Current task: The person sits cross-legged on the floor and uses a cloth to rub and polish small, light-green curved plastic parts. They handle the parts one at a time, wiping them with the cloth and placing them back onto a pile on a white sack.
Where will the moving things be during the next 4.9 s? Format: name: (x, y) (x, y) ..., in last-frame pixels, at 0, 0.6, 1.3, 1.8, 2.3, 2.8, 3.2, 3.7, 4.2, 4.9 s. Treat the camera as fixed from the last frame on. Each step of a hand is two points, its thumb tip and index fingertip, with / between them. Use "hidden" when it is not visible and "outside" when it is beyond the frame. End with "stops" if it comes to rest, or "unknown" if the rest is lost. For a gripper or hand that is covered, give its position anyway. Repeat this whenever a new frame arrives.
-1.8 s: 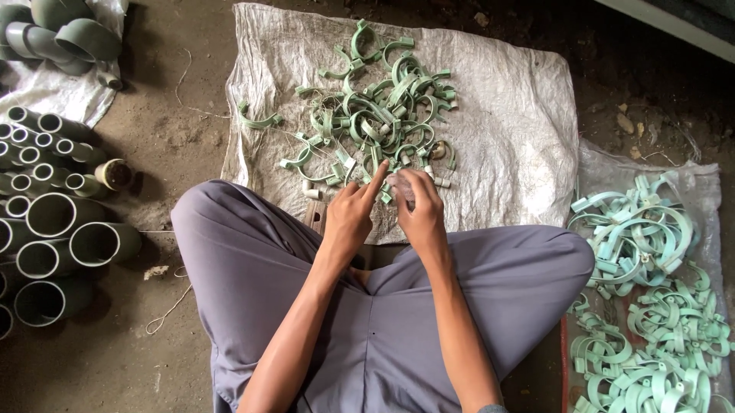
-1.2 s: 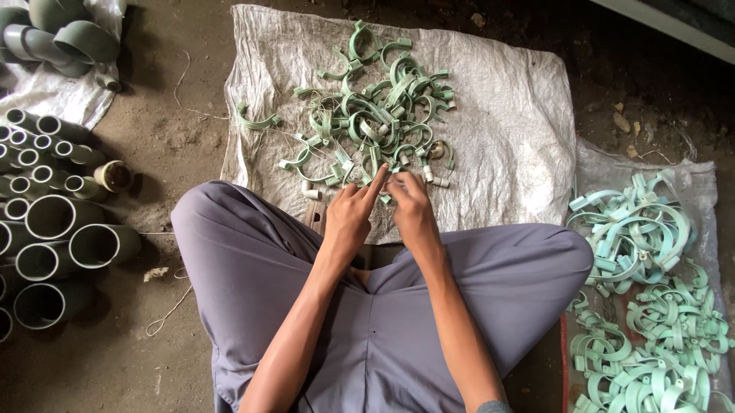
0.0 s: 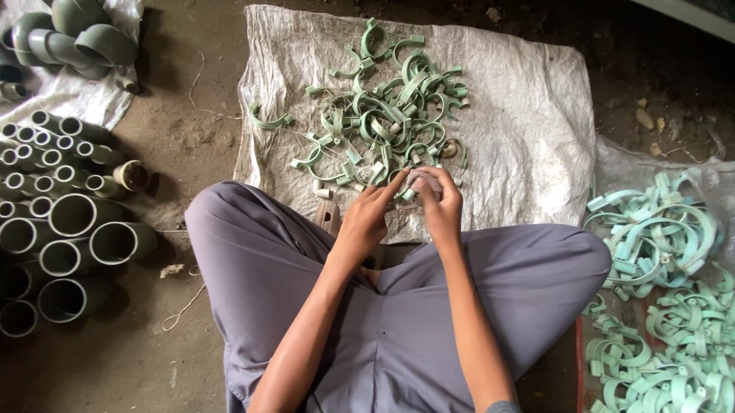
pinkish-grey cloth: (425, 184) (413, 195) (441, 191) (458, 189) (414, 193) (411, 198) (416, 201) (415, 198) (404, 206) (408, 206)
light-green curved plastic clamp: (405, 192) (391, 183) (406, 175) (420, 181) (421, 168) (426, 172) (429, 175) (422, 171) (416, 172) (426, 183)
left hand: (382, 207)/(406, 168) (380, 194)/(379, 151) (385, 183)/(397, 183) (406, 203)/(408, 204) (396, 190)/(406, 186) (398, 200)/(406, 188) (398, 195)/(402, 193) (393, 196)/(399, 190) (390, 194)/(397, 189) (401, 201)/(391, 211)
right hand: (418, 181)/(416, 172) (421, 180)/(418, 170) (428, 183)/(429, 175) (442, 179)/(446, 172) (407, 183)/(408, 179) (406, 184)/(404, 184) (409, 184)/(410, 183) (408, 182)/(407, 176) (403, 184)/(404, 175) (397, 189)/(396, 182)

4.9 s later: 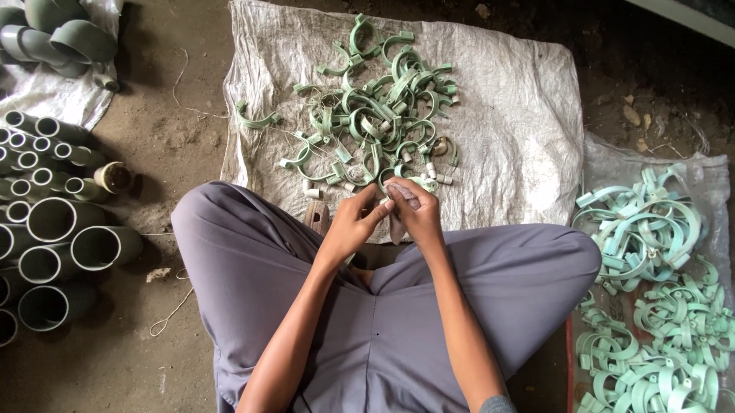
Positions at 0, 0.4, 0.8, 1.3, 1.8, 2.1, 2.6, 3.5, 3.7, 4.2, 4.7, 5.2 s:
pinkish-grey cloth: (400, 206) (381, 210) (379, 202) (391, 218) (406, 212) (417, 208) (443, 198) (432, 155) (419, 159) (454, 167) (439, 193) (435, 194)
light-green curved plastic clamp: (418, 182) (376, 201) (376, 199) (392, 195) (396, 198) (397, 203) (409, 220) (412, 175) (400, 175) (424, 180) (415, 179) (411, 186)
left hand: (392, 202)/(382, 212) (383, 201)/(369, 216) (386, 201)/(371, 213) (392, 207)/(388, 182) (393, 209)/(395, 201) (393, 218)/(394, 204) (407, 230)/(401, 213) (414, 174)/(417, 163) (404, 172)/(408, 162) (413, 191)/(418, 176) (408, 191)/(409, 177) (411, 199)/(412, 185)
right hand: (389, 189)/(387, 182) (383, 197)/(373, 182) (384, 203)/(375, 179) (387, 198)/(381, 212) (380, 213)/(373, 209) (381, 214)/(384, 219) (458, 202)/(460, 182) (432, 187)/(449, 155) (431, 180)/(432, 148) (464, 171)/(475, 159) (458, 180)/(443, 173) (423, 181)/(424, 175)

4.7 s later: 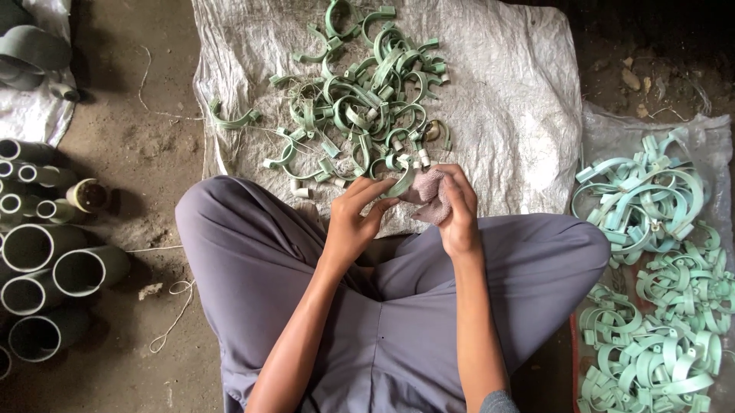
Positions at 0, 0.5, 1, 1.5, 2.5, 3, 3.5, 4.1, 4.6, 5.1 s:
pinkish-grey cloth: (430, 194) (425, 199) (415, 197) (421, 180) (423, 202) (440, 206) (425, 190) (426, 185) (417, 180) (413, 192)
light-green curved plastic clamp: (402, 184) (399, 192) (392, 197) (396, 196) (396, 175) (408, 183) (405, 198) (392, 201) (378, 176) (388, 186)
left hand: (396, 198)/(395, 183) (399, 205)/(400, 190) (400, 205)/(401, 188) (405, 206)/(401, 188) (405, 188)/(402, 165) (408, 198)/(405, 182) (407, 207)/(406, 192) (403, 211)/(398, 194) (387, 189)/(380, 172) (393, 199)/(389, 183)
right hand: (449, 180)/(432, 171) (411, 186)/(411, 179) (401, 194)/(400, 190) (411, 182)/(404, 178) (405, 195)/(408, 193) (428, 195)/(429, 192) (426, 193)/(406, 193) (418, 192)/(397, 190) (418, 192)/(404, 188) (415, 195)/(391, 194)

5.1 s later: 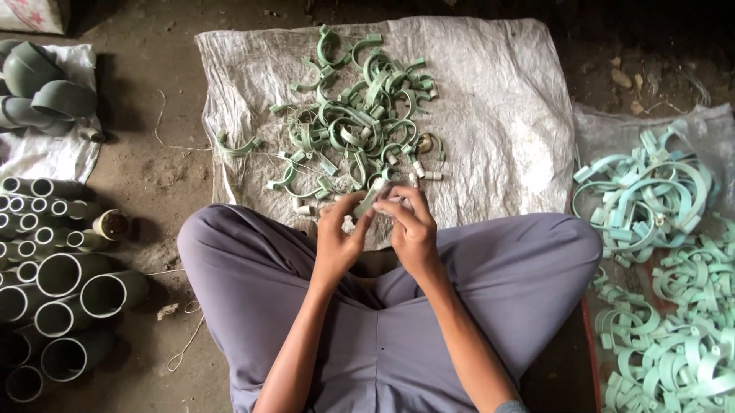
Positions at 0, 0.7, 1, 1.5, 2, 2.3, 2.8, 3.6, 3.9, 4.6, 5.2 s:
pinkish-grey cloth: (394, 202) (412, 193) (394, 218) (370, 224) (366, 236) (376, 243) (389, 233) (378, 201) (378, 197) (437, 187) (387, 192)
light-green curved plastic clamp: (370, 197) (375, 191) (371, 212) (363, 217) (352, 211) (346, 205) (351, 198) (341, 185) (341, 186) (369, 194) (378, 217)
left hand: (376, 209)/(370, 194) (364, 198)/(375, 177) (360, 200)/(381, 193) (331, 197)/(373, 183) (301, 190)/(347, 171) (306, 189)/(343, 167) (342, 195)/(355, 184) (348, 199)/(340, 195) (349, 200)/(343, 197) (369, 210)/(363, 204) (381, 217)/(382, 212)
right hand: (397, 204)/(373, 205) (420, 180)/(418, 166) (396, 202)/(391, 190) (361, 222)/(357, 220) (349, 265)/(339, 218) (354, 252)/(352, 228) (376, 236)/(376, 221) (372, 214)/(355, 211) (381, 213)/(360, 206) (434, 201)/(442, 187) (393, 198)/(390, 183)

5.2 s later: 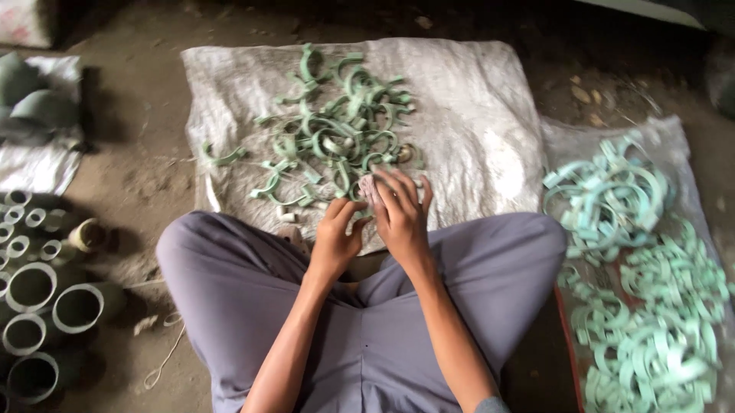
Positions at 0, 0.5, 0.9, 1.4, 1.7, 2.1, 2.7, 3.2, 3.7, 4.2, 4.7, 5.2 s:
pinkish-grey cloth: (369, 189) (473, 187) (416, 262) outside (664, 364) (568, 300) (461, 99) (446, 138) (405, 130) (404, 133) (423, 148) (424, 149)
light-green curved plastic clamp: (361, 213) (375, 217) (399, 244) (557, 380) (723, 358) hidden hidden hidden hidden hidden hidden hidden
left hand: (363, 215)/(364, 209) (370, 227)/(364, 218) (384, 246)/(387, 239) (374, 233)/(380, 227) (334, 219)/(335, 196) (334, 220)/(324, 196) (290, 203)/(285, 181) (287, 185)/(293, 168) (309, 188)/(313, 171) (308, 191)/(313, 173) (308, 196)/(314, 177) (310, 215)/(305, 184)
right hand: (374, 195)/(371, 180) (498, 183)/(501, 176) (417, 244)/(407, 221) (581, 376)/(574, 395) (693, 369)/(673, 354) (589, 277)/(592, 272) (463, 90)/(489, 70) (457, 153)/(474, 135) (395, 153)/(404, 140) (399, 154)/(404, 148) (409, 163)/(425, 154) (407, 163)/(416, 158)

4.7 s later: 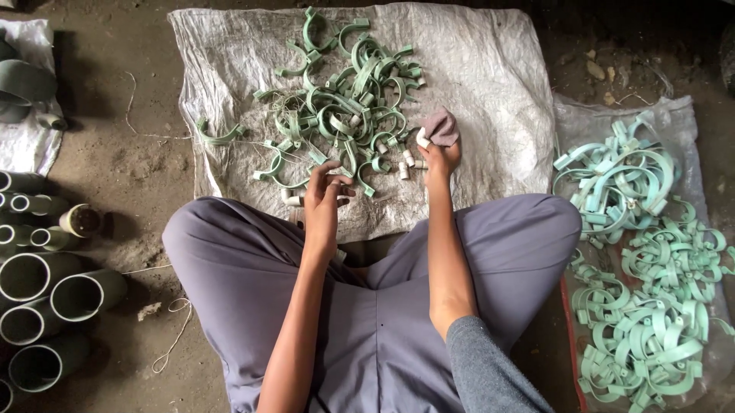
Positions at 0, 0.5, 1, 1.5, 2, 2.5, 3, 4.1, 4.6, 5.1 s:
pinkish-grey cloth: (441, 127) (446, 130) (388, 156) (400, 167) (400, 160) (384, 167) (385, 196) (324, 199) (333, 197) (364, 188)
small white elbow fitting: (421, 138) (428, 129) (371, 171) (379, 188) (378, 186) hidden hidden hidden (379, 180) hidden
left hand: (334, 184)/(339, 163) (339, 205)/(333, 172) (359, 205)/(349, 175) (384, 206)/(375, 189) (384, 201)/(374, 184) (389, 203)/(379, 184) (372, 202)/(373, 173) (340, 174)/(353, 169) (344, 197)/(331, 186) (363, 192)/(358, 186)
right hand: (426, 143)/(443, 133) (428, 145)/(437, 139) (371, 187)/(386, 160) (409, 184)/(408, 175) (413, 173)/(409, 171) (402, 186)/(381, 189) (382, 190)/(388, 171) (371, 182)/(358, 175) (378, 179)/(368, 175) (365, 190)/(364, 185)

